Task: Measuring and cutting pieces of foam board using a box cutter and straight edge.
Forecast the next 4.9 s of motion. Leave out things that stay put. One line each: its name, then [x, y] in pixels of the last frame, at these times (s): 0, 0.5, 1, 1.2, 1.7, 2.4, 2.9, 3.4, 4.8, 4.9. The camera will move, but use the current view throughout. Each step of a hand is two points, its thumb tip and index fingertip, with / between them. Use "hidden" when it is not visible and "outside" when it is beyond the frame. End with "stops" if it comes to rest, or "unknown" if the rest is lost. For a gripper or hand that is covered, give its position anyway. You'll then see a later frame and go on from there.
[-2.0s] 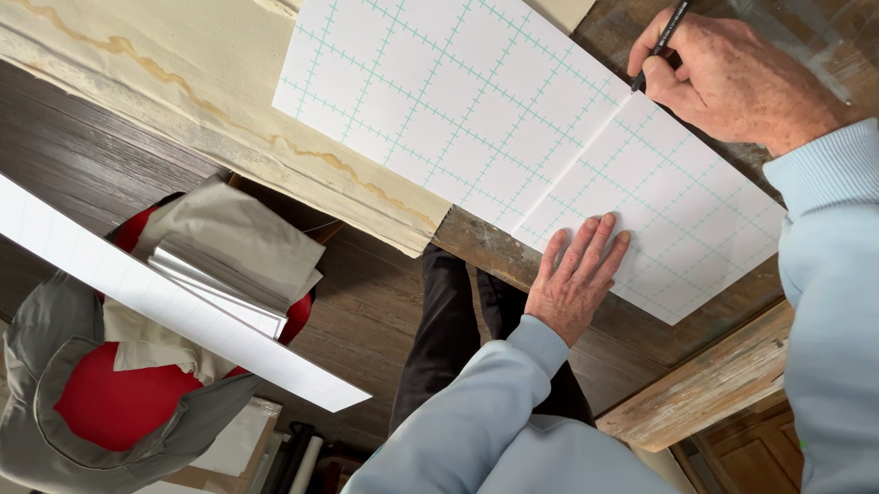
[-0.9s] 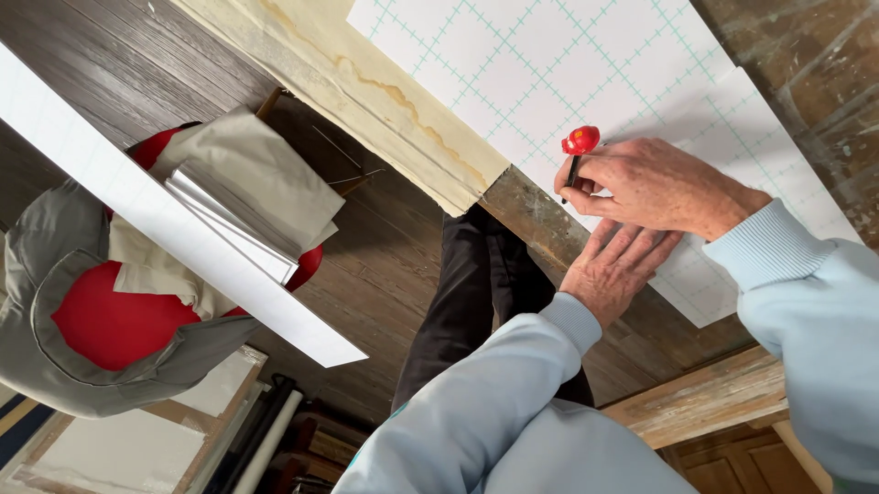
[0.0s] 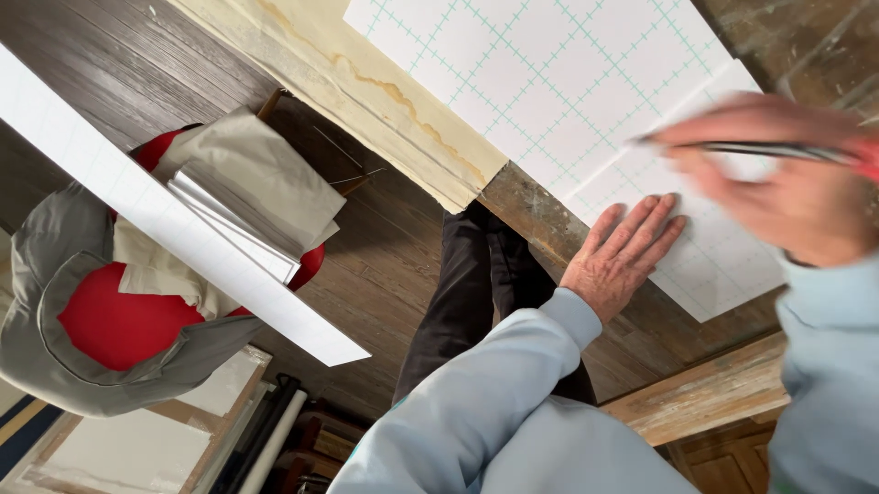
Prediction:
black pencil with red topper: [762, 148] [780, 323] [776, 331] [725, 308] [549, 330] [569, 303] outside outside outside outside
long gridded foam board: [584, 89] [584, 89] [584, 89] [584, 89] [584, 89] outside outside outside outside outside
small gridded foam board piece: [700, 213] [770, 197] [850, 204] [752, 124] [572, 13] [754, 95] outside outside outside outside
left hand: [647, 265]/[677, 219] [648, 238]/[665, 176] [672, 217]/[661, 136] [579, 121]/[558, 47] [531, 22]/outside [673, 35]/outside outside outside outside outside
right hand: [688, 164]/[681, 144] [780, 299]/[770, 301] [768, 306]/[769, 304] [721, 274]/[726, 265] [555, 284]/[529, 272] [566, 261]/[582, 233] outside outside outside outside

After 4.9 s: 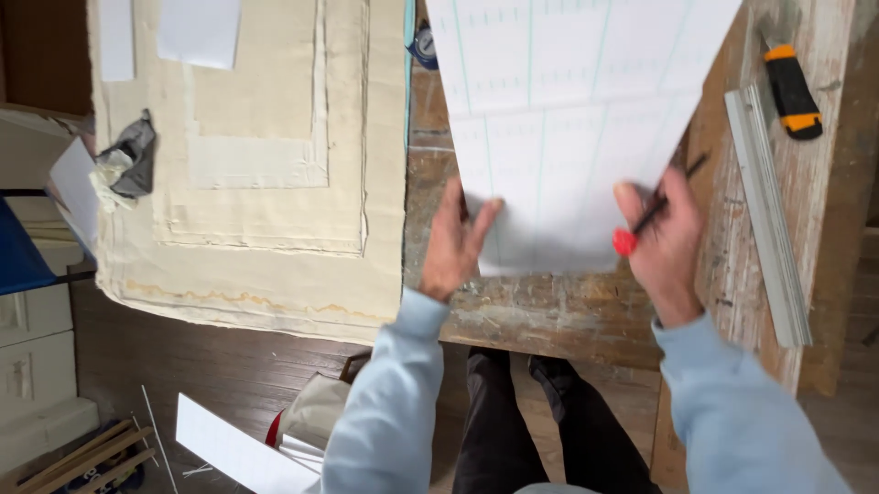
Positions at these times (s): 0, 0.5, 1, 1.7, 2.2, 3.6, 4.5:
black pencil with red topper: [657, 206] [662, 270] [769, 325] [801, 435] [815, 463] outside outside
long gridded foam board: [577, 62] [572, 125] [589, 257] [667, 316] [655, 344] [676, 344] [726, 316]
small gridded foam board piece: [566, 185] [539, 262] [454, 294] [550, 283] [540, 267] [577, 91] [577, 91]
metal straight edge: [768, 215] [768, 215] [768, 215] [768, 215] [768, 215] outside outside
left hand: [495, 200]/[484, 181] [462, 277]/[464, 233] [441, 263]/[462, 239] [531, 256]/[540, 243] [489, 213]/[499, 204] [568, 392]/[564, 324] [647, 368]/[665, 318]
right hand: [620, 182]/[634, 158] [630, 237]/[627, 218] [758, 279]/[758, 258] [797, 394]/[800, 381] [812, 418]/[814, 401] [855, 288]/outside outside

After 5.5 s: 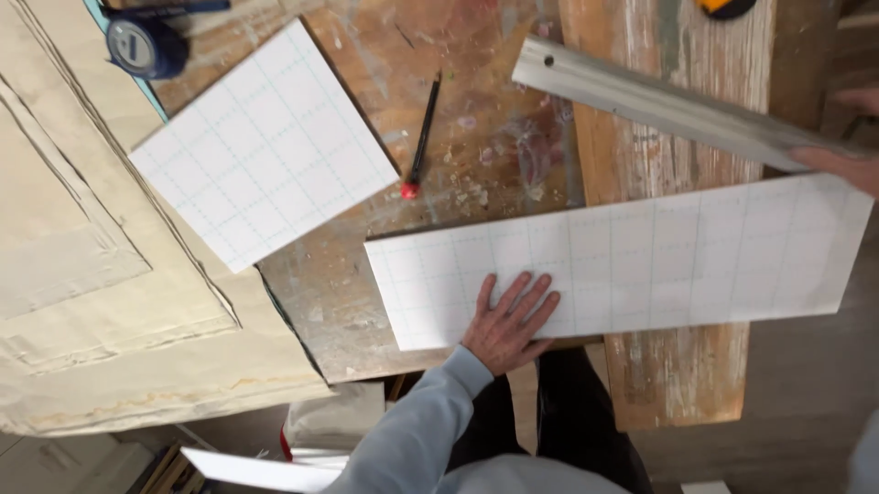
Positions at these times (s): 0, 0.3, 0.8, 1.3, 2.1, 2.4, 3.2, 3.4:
long gridded foam board: [618, 268] [609, 258] [617, 242] [612, 231] [672, 195] [646, 209] stops
metal straight edge: [680, 113] [683, 92] [851, 160] [663, 215] [629, 216] [591, 210] [589, 197] [589, 199]
left hand: [548, 342]/[555, 295] [550, 342]/[557, 298] [562, 339]/[566, 286] [533, 270]/[518, 215] [561, 168]/[558, 142] [615, 238]/[612, 182] [620, 230]/[612, 167] [621, 229]/[612, 166]
right hand: [786, 150]/[829, 101] [835, 127]/[859, 121] outside [699, 388]/[695, 375] [671, 377]/[675, 363] [634, 347]/[634, 333] [619, 337]/[636, 321] [618, 335]/[636, 319]

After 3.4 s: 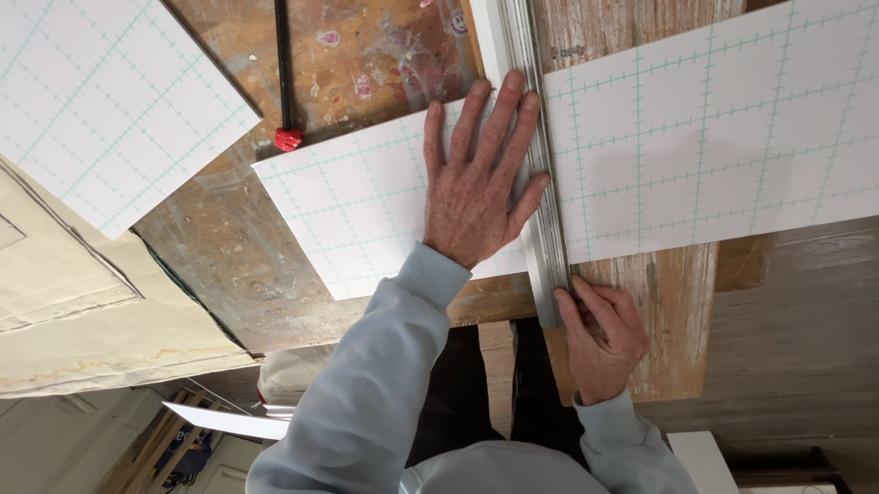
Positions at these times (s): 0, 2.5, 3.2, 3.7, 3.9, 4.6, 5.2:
metal straight edge: [530, 144] [511, 120] stops
black and orange box cutter: hidden hidden [563, 172] [554, 162] [555, 162] [554, 163] [592, 298]
left hand: [550, 176]/[530, 101] [550, 246]/[516, 95] [540, 226]/[510, 84] [543, 220]/[514, 87] [547, 218]/[516, 90] [548, 208]/[511, 97] [552, 214]/[514, 69]
right hand: [560, 294]/[578, 277] outside [551, 195]/[577, 137] [545, 190]/[569, 135] [548, 187]/[572, 131] [548, 191]/[569, 133] [576, 318]/[602, 277]

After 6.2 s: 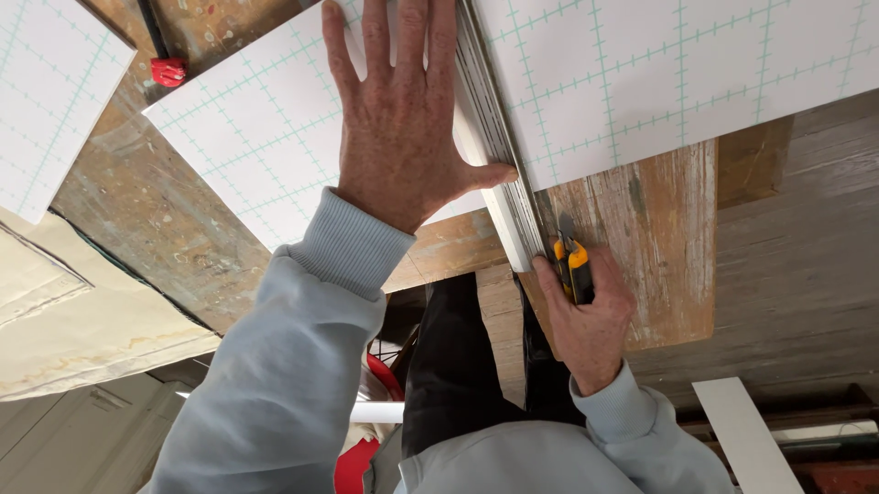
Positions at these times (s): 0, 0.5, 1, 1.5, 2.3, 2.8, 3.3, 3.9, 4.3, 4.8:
metal straight edge: [483, 99] [480, 94] [482, 91] [483, 91] [478, 72] [477, 76] [482, 88] [474, 77] stops
black and orange box cutter: [577, 270] [568, 265] [566, 267] [566, 271] [565, 268] [567, 270] [563, 274] [551, 272] [543, 271] [542, 273]
left hand: [513, 177]/outside [507, 181]/outside [507, 183]/outside [508, 187]/outside [513, 185]/outside [515, 183]/outside [514, 188]/outside [507, 188]/outside [500, 185]/outside [496, 185]/outside
right hand: [538, 261]/[563, 251] [529, 255]/[553, 248] [528, 256]/[551, 246] [528, 259]/[550, 249] [528, 257]/[546, 240] [530, 258]/[548, 239] [544, 278]/[566, 236] [533, 280]/[561, 231] [525, 279]/[551, 228] [524, 280]/[547, 231]

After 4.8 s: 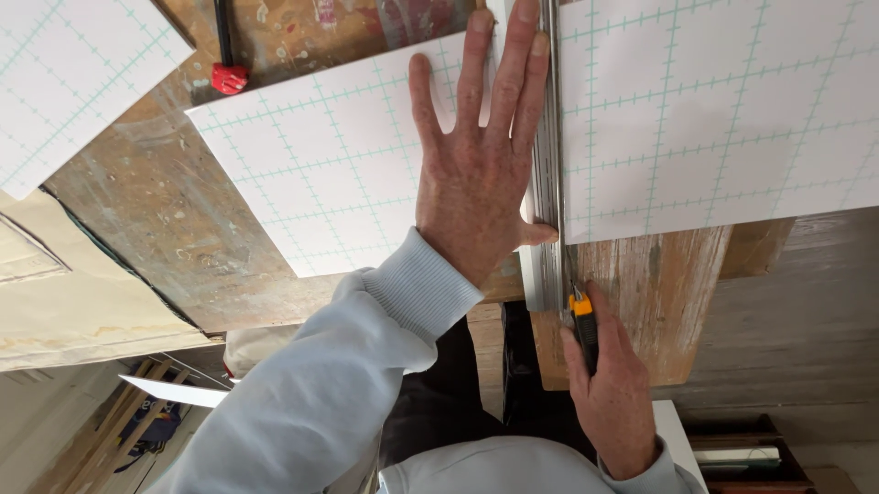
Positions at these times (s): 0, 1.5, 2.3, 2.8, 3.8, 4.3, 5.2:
black and orange box cutter: [585, 327] [579, 321] [584, 178] [573, 152] [575, 156] [569, 158] [567, 215]
left hand: [555, 235]/[533, 41] [557, 235]/[536, 41] [553, 237]/[535, 63] [555, 221]/[534, 70] [551, 237]/[545, 66] [549, 244]/[543, 62] [553, 233]/[543, 50]
right hand: [565, 330]/[594, 285] [564, 323]/[588, 279] [566, 190]/[601, 127] [559, 165]/[593, 97] [564, 186]/[596, 99] [561, 194]/[593, 110] [559, 242]/[586, 176]

